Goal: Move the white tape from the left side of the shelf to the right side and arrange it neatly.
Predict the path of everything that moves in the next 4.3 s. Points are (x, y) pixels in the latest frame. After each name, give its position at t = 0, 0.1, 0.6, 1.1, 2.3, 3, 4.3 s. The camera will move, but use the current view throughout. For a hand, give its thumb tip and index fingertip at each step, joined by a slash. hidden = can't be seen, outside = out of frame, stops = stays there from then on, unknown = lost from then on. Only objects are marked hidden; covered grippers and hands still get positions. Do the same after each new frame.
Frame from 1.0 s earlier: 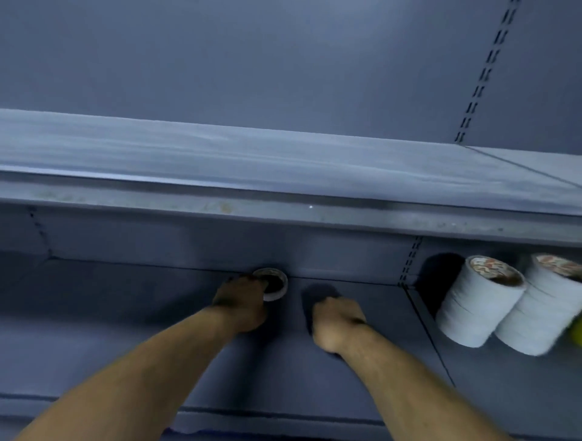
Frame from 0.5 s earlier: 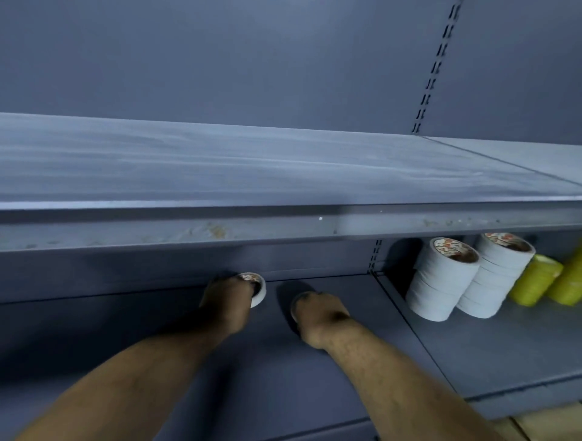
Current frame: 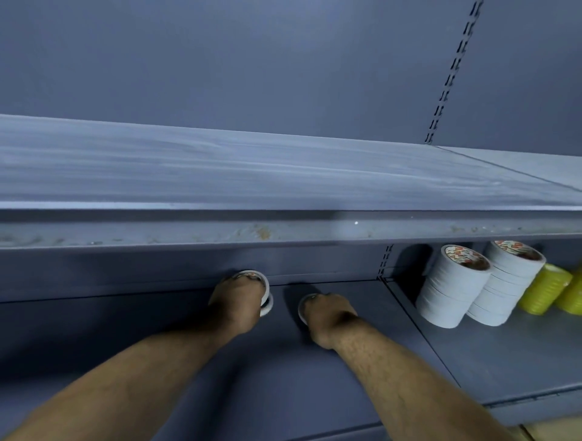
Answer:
thin white tape roll: (252, 288) (254, 290) (287, 284) (379, 306) (474, 242) (471, 248) (463, 255)
thin white tape roll: (315, 309) (314, 309) (343, 298) (444, 327) (531, 243) (515, 246) (517, 246)
left hand: (252, 299)/(254, 292) (252, 299)/(255, 297) (283, 299)/(299, 284) (385, 329)/(399, 325) (505, 257)/(494, 259) (503, 259)/(493, 266) (486, 266)/(488, 270)
right hand: (326, 322)/(313, 317) (327, 322)/(312, 319) (356, 320)/(335, 296) (465, 350)/(450, 334) (550, 253)/(536, 250) (526, 257)/(518, 255) (528, 257)/(522, 257)

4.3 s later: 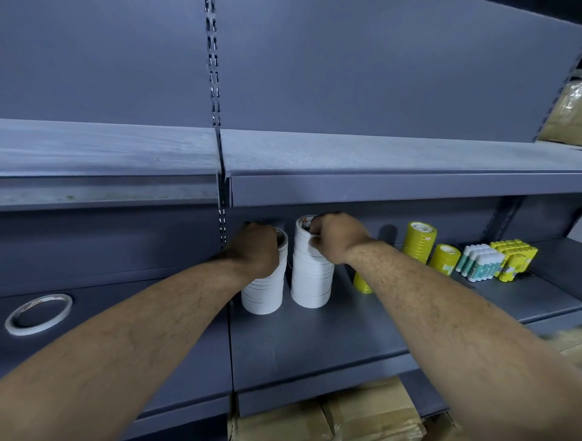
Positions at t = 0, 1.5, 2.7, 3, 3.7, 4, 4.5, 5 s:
thin white tape roll: (39, 314) (39, 314) (50, 319) (55, 324) (166, 312) (228, 312) (274, 296) (262, 228)
left hand: (272, 248)/(268, 252) outside outside outside/(6, 311) (124, 309)/(140, 308) (189, 314)/(204, 310) (215, 273)/(223, 266) (215, 251)/(225, 246)
right hand: (313, 236)/(313, 237) (72, 332)/(77, 308) (48, 320)/(39, 321) (47, 331)/(46, 333) (159, 327)/(160, 325) (238, 328)/(233, 325) (285, 312)/(285, 313) (270, 239)/(270, 238)

